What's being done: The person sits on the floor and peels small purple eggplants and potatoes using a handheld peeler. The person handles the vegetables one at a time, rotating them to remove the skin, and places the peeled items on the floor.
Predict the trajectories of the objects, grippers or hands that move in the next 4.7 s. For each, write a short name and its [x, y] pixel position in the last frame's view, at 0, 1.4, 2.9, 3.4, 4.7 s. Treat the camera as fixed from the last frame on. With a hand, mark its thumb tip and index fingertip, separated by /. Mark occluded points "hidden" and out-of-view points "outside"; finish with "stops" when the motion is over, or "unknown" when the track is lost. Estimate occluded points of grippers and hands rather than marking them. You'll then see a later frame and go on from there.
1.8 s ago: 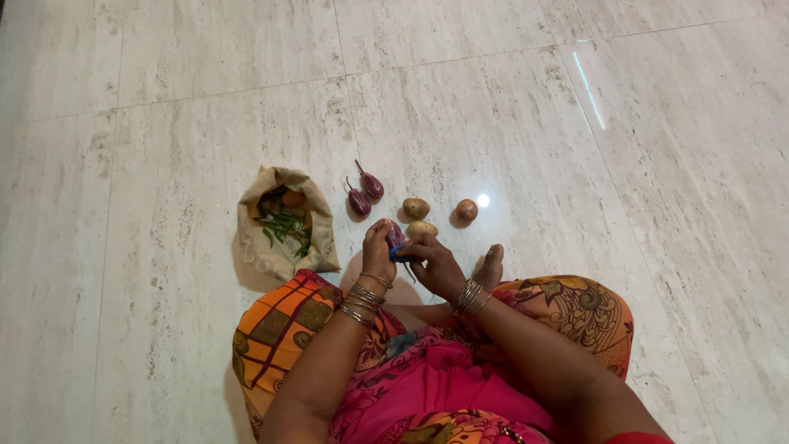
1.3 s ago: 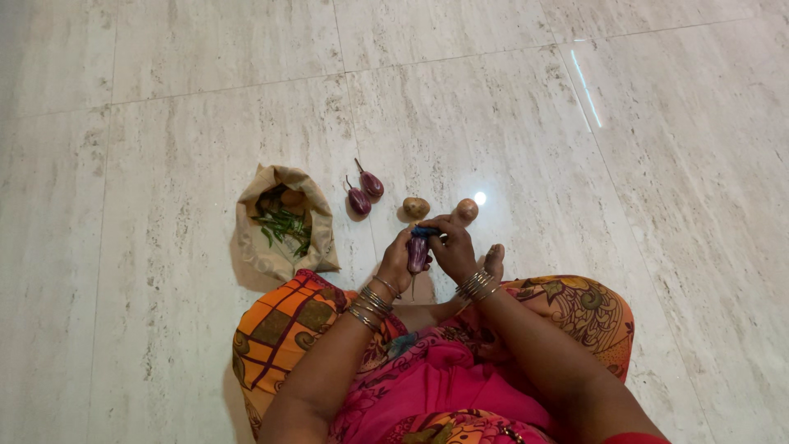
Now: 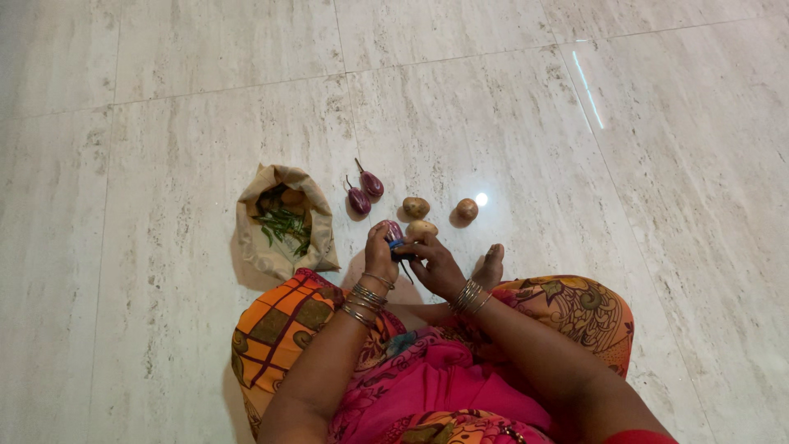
small purple striped eggplant: [393, 237] [414, 253] [393, 237] [416, 252] [411, 248]
blue handheld peeler: [401, 248] [422, 237] [403, 252] [423, 237] [419, 231]
left hand: [383, 225]/[388, 222] [406, 230]/[416, 232] [380, 224]/[388, 219] [409, 228]/[417, 228] [404, 226]/[414, 224]
right hand: [412, 262]/[398, 250] [427, 240]/[420, 229] [413, 259]/[401, 248] [429, 240]/[421, 229] [427, 238]/[421, 222]

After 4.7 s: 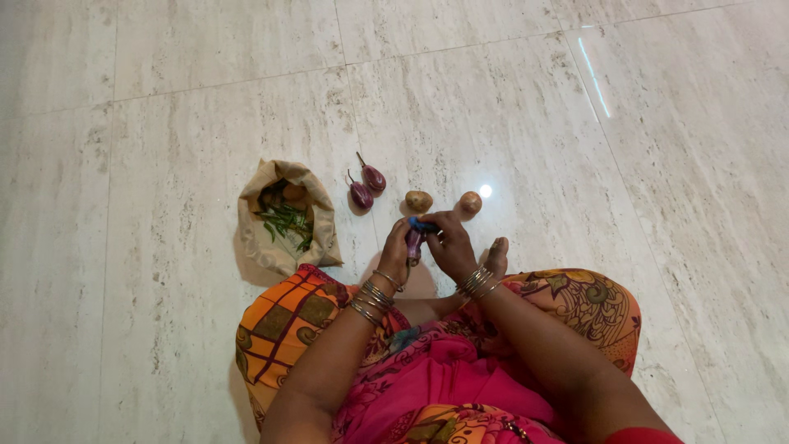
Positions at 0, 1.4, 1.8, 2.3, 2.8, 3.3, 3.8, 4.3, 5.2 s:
small purple striped eggplant: [414, 243] [397, 233] [416, 248] [394, 233] [411, 245] [403, 233] [411, 241] [400, 231] [393, 229]
blue handheld peeler: [422, 226] [404, 254] [421, 231] [403, 253] [415, 234] [410, 245] [414, 231] [410, 245] [403, 253]
left hand: [406, 221]/[417, 218] [385, 217]/[394, 214] [404, 223]/[420, 225] [378, 218]/[388, 214] [396, 224]/[411, 221] [390, 221]/[403, 210] [400, 222]/[408, 211] [395, 217]/[400, 214] [378, 217]/[387, 211]
right hand: [429, 233]/[423, 217] [411, 260]/[400, 247] [427, 237]/[417, 222] [409, 260]/[399, 251] [423, 238]/[414, 228] [422, 248]/[410, 237] [425, 240]/[415, 225] [417, 250]/[408, 236] [409, 262]/[403, 251]

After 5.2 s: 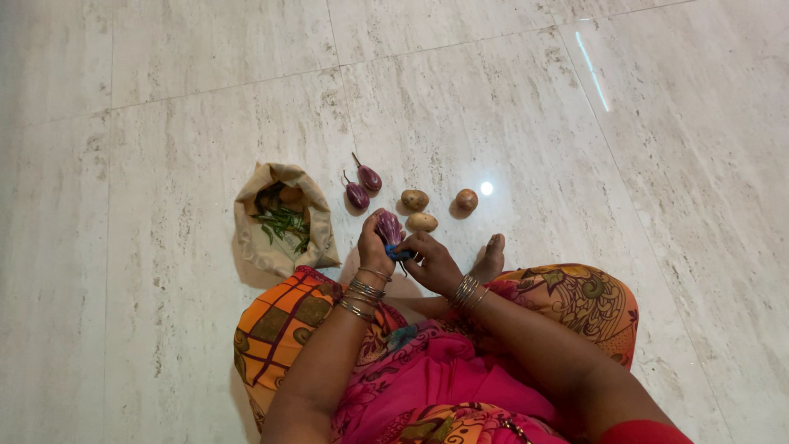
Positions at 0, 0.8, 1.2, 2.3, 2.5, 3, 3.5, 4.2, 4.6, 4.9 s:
small purple striped eggplant: [390, 229] [397, 231] [405, 237] [414, 244] [412, 243] [404, 232] [405, 237] [415, 245] [399, 232] [397, 232]
blue handheld peeler: [398, 253] [401, 249] [414, 232] [425, 224] [419, 226] [408, 239] [408, 235] [422, 226] [403, 245] [403, 247]
left hand: [374, 218]/[383, 211] [388, 218]/[391, 211] [401, 217]/[408, 213] [409, 225]/[416, 222] [403, 222]/[412, 218] [396, 220]/[401, 214] [392, 221]/[402, 210] [406, 225]/[419, 227] [387, 219]/[397, 214] [387, 218]/[395, 213]
right hand: [405, 262]/[399, 250] [410, 252]/[402, 241] [421, 236]/[415, 223] [428, 228]/[425, 214] [424, 233]/[420, 219] [415, 245]/[408, 231] [417, 242]/[411, 230] [428, 232]/[423, 218] [412, 250]/[405, 238] [413, 252]/[404, 240]

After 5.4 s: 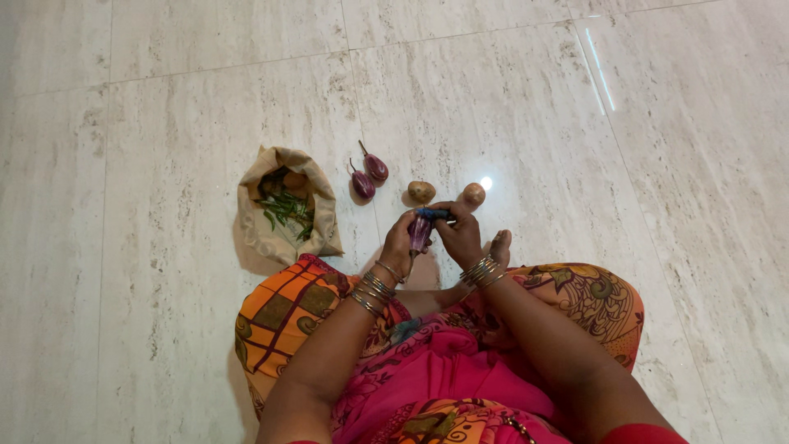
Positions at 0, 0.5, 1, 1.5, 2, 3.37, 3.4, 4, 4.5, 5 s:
small purple striped eggplant: [419, 233] [402, 222] [412, 231] [405, 226] [403, 221] [413, 224] [414, 227] [406, 216] [424, 222] [407, 211]
blue handheld peeler: [432, 213] [412, 233] [423, 220] [414, 231] [413, 233] [422, 221] [425, 218] [410, 235] [441, 207] [414, 231]
left hand: [409, 214]/[424, 212] [388, 205]/[403, 204] [405, 208]/[415, 210] [398, 208]/[405, 207] [392, 209]/[402, 204] [401, 209]/[412, 197] [404, 209]/[414, 197] [395, 204]/[398, 196] [414, 211]/[426, 197] [396, 204]/[400, 190]
right hand: [437, 221]/[433, 207] [421, 237]/[414, 226] [429, 227]/[425, 215] [423, 236]/[417, 223] [420, 238]/[414, 226] [429, 227]/[423, 214] [432, 225]/[426, 211] [421, 240]/[411, 227] [442, 212]/[439, 201] [422, 233]/[414, 222]

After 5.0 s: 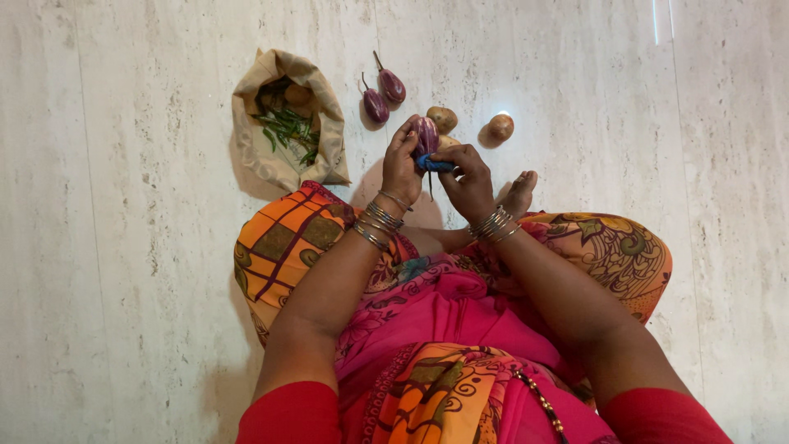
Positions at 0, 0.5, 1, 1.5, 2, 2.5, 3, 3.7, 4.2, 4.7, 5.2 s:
small purple striped eggplant: [425, 141] [442, 155] [427, 142] [440, 163] [422, 144] [444, 164] [416, 146] [436, 167] [434, 164] stops
blue handheld peeler: [433, 165] [461, 142] [435, 163] [452, 147] [429, 167] [457, 145] [425, 166] [435, 152] [435, 158] [434, 154] [437, 161]
left hand: [414, 132]/[420, 115] [441, 145]/[444, 126] [422, 134]/[420, 119] [437, 146]/[442, 132] [418, 132]/[422, 126] [440, 146]/[445, 139] [409, 134]/[414, 125] [426, 150]/[439, 137] stops
right hand: [441, 169]/[435, 155] [465, 147]/[463, 133] [445, 165]/[438, 152] [461, 153]/[455, 138] [432, 175]/[428, 157] [464, 147]/[456, 135] [436, 177]/[425, 167] [447, 159]/[439, 142] [453, 162]/[442, 149] stops

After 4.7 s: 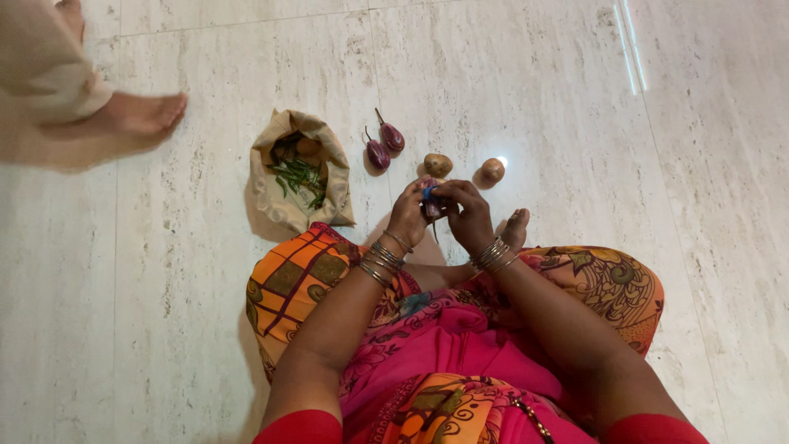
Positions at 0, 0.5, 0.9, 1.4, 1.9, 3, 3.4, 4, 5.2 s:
small purple striped eggplant: [432, 201] [433, 200] [447, 198] [433, 187] [436, 189] [425, 181] [449, 201] [426, 180] [435, 188]
blue handheld peeler: [432, 194] [435, 200] [449, 182] [442, 193] [446, 183] [434, 195] [457, 184] [437, 191] [445, 195]
left hand: [424, 188]/[432, 176] [424, 187]/[433, 178] [441, 193]/[440, 172] [430, 184]/[426, 169] [435, 187]/[429, 166] [424, 183]/[414, 162] [444, 201]/[445, 171] [427, 180]/[418, 161] [431, 183]/[426, 163]
right hand: [447, 201]/[436, 190] [449, 200]/[438, 191] [462, 187]/[454, 176] [452, 194]/[445, 184] [456, 192]/[448, 181] [445, 202]/[433, 195] [465, 188]/[457, 179] [448, 200]/[438, 191] [454, 196]/[446, 187]

